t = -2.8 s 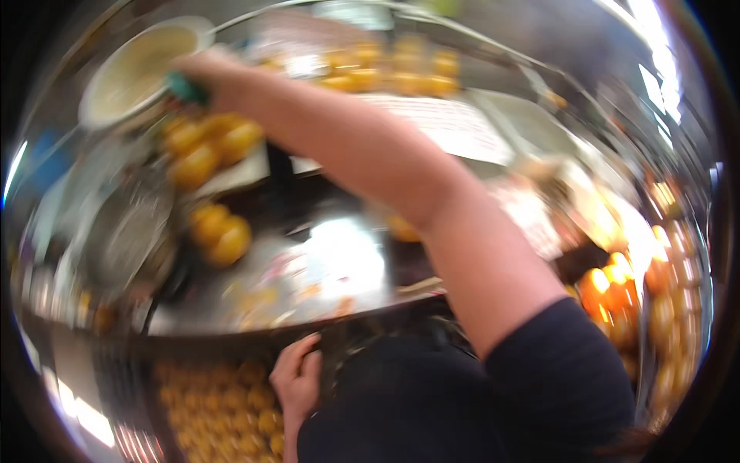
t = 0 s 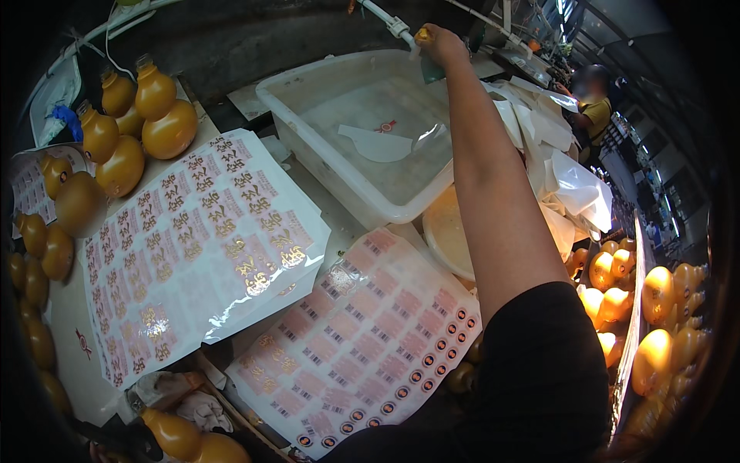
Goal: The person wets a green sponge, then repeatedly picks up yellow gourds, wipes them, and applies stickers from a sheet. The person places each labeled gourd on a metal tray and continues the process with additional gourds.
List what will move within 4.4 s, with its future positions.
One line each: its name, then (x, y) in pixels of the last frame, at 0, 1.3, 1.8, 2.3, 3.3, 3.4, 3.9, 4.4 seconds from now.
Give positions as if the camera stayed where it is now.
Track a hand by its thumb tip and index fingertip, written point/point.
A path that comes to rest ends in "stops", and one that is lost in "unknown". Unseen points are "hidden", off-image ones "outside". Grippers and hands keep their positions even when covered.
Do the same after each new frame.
green squeegee: (431, 69) (436, 72) (431, 70) (430, 67) (476, 163) (499, 202) (501, 223) (440, 79)
yellow tap handle: (424, 36) (423, 36) (421, 36) (422, 30) (448, 35) stops
right hand: (417, 41)/(425, 27) (418, 44)/(423, 26) (415, 42)/(421, 30) (419, 39)/(424, 26) (459, 139)/(469, 134) (485, 195)/(493, 180) (501, 192)/(507, 190) (430, 46)/(446, 48)

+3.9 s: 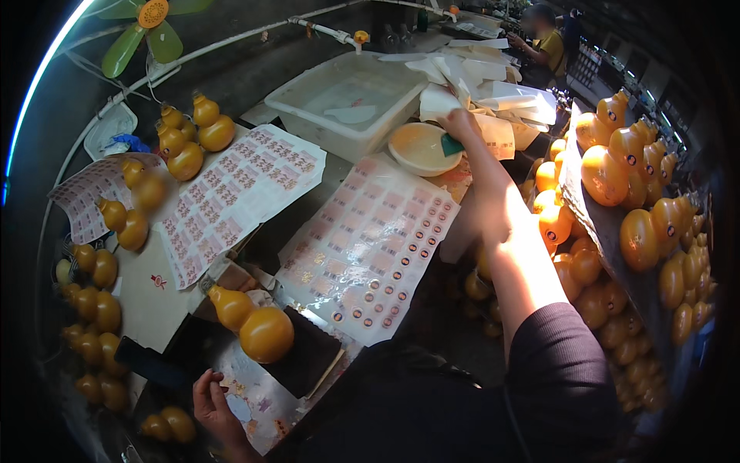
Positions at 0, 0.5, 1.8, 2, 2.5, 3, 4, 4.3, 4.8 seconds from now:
green squeegee: (451, 144) (377, 64) (370, 59) (371, 60) (373, 61) (371, 68) (374, 294) (423, 301) (429, 301)
left hand: (213, 385)/(210, 371) (179, 393)/(172, 384) (176, 380)/(170, 376) (178, 377)/(171, 373) (182, 373)/(175, 369) (181, 374)/(175, 368) (291, 363)/(255, 340) (288, 332)/(271, 316) (288, 340)/(262, 322)
right hand: (440, 121)/(448, 120) (362, 45)/(374, 42) (352, 42)/(363, 35) (353, 43)/(364, 36) (357, 43)/(363, 32) (358, 48)/(367, 43) (329, 262)/(330, 262) (406, 260)/(406, 267) (411, 261)/(413, 269)

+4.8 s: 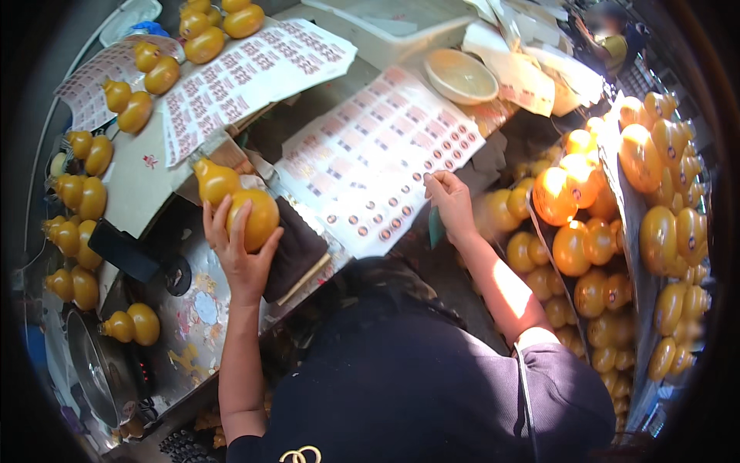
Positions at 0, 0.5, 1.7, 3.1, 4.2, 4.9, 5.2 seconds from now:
green squeegee: (435, 226) (408, 111) (318, 203) (324, 239) (316, 233) (316, 238) (319, 239)
barcode sticker: hidden (396, 75) (264, 224) (251, 216) stops
left hand: (274, 232)/(250, 203) (274, 234)/(248, 202) (275, 234)/(206, 204) (249, 233)/(222, 204) (241, 227)/(222, 206) (237, 228)/(222, 206) (242, 232)/(221, 208)
right hand: (426, 177)/(426, 187) (403, 75)/(410, 67) (254, 226)/(258, 214) (260, 228)/(259, 196) (252, 218)/(265, 200) stops

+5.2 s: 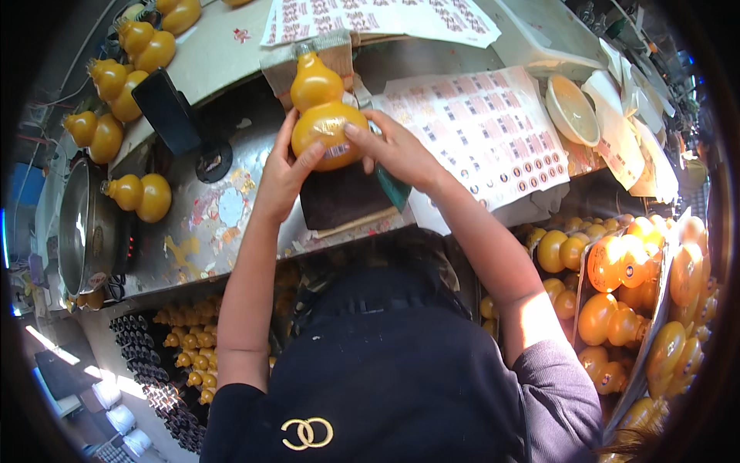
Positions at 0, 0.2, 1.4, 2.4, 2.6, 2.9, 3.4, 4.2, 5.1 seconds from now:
green squeegee: (394, 189) (395, 191) (396, 193) (367, 168) (372, 168) (404, 163) (389, 177) (396, 171) (396, 180)
left hand: (320, 143)/(302, 111) (320, 144)/(303, 113) (312, 134)/(298, 110) (330, 152)/(299, 107) (329, 152)/(298, 107) (342, 129)/(289, 94) (328, 118)/(294, 98) (309, 120)/(303, 104) (294, 123)/(303, 108)
right hand: (346, 133)/(354, 124) (345, 134)/(355, 125) (344, 145)/(350, 127) (364, 161)/(376, 148) (371, 159)/(383, 149) (414, 137)/(409, 137) (339, 130)/(355, 114) (338, 114)/(345, 126) (353, 121)/(346, 127)

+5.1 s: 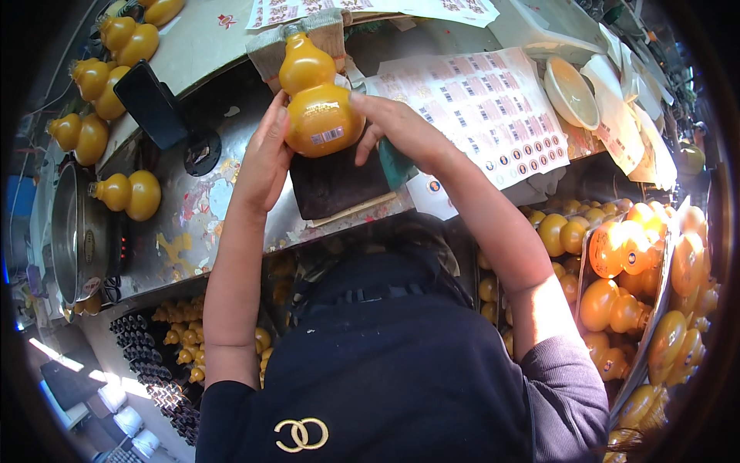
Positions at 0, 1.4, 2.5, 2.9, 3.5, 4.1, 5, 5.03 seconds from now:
green squeegee: (394, 164) (331, 146) (347, 90) (338, 143) (386, 180) (458, 62) (460, 112) (454, 111)
left hand: (284, 107)/(293, 92) (288, 99)/(293, 79) (295, 108)/(288, 87) (285, 111)/(294, 89) (328, 161)/(274, 94) (324, 153)/(284, 103) (334, 154)/(277, 95) (335, 155)/(278, 95)
right hand: (347, 103)/(340, 110) (354, 167)/(337, 169) (341, 86)/(344, 64) (358, 174)/(340, 168) (381, 190)/(374, 173) (461, 17)/(454, 30) (387, 97)/(337, 68) (376, 103)/(322, 78)

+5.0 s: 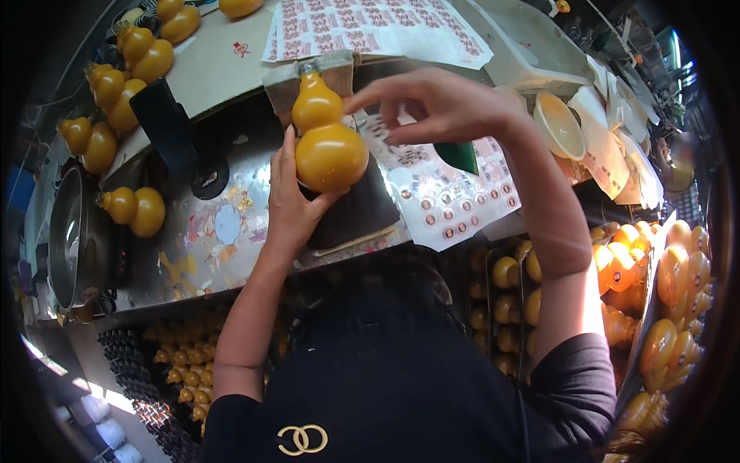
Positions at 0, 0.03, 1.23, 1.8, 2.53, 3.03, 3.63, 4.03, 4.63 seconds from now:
green squeegee: (458, 155) (454, 154) (392, 204) (396, 211) (394, 212) (397, 212) (406, 182) (352, 188) (360, 175)
gold lettering sticker: (376, 131) (369, 132) (330, 144) (330, 150) (330, 150) (331, 151) (333, 151) (334, 148) (335, 144)
left hand: (340, 188)/(291, 129) (341, 189)/(292, 129) (310, 155)/(304, 132) (318, 167)/(301, 133) (321, 168)/(303, 134) (317, 165)/(303, 136) (307, 159)/(299, 135) (315, 147)/(303, 123) (310, 146)/(303, 125)
right hand: (395, 139)/(352, 110) (386, 145)/(339, 118) (353, 144)/(358, 145) (353, 160)/(359, 150) (352, 160)/(360, 150) (353, 155)/(362, 154) (417, 127)/(389, 144) (354, 190)/(373, 170) (375, 189)/(379, 182)

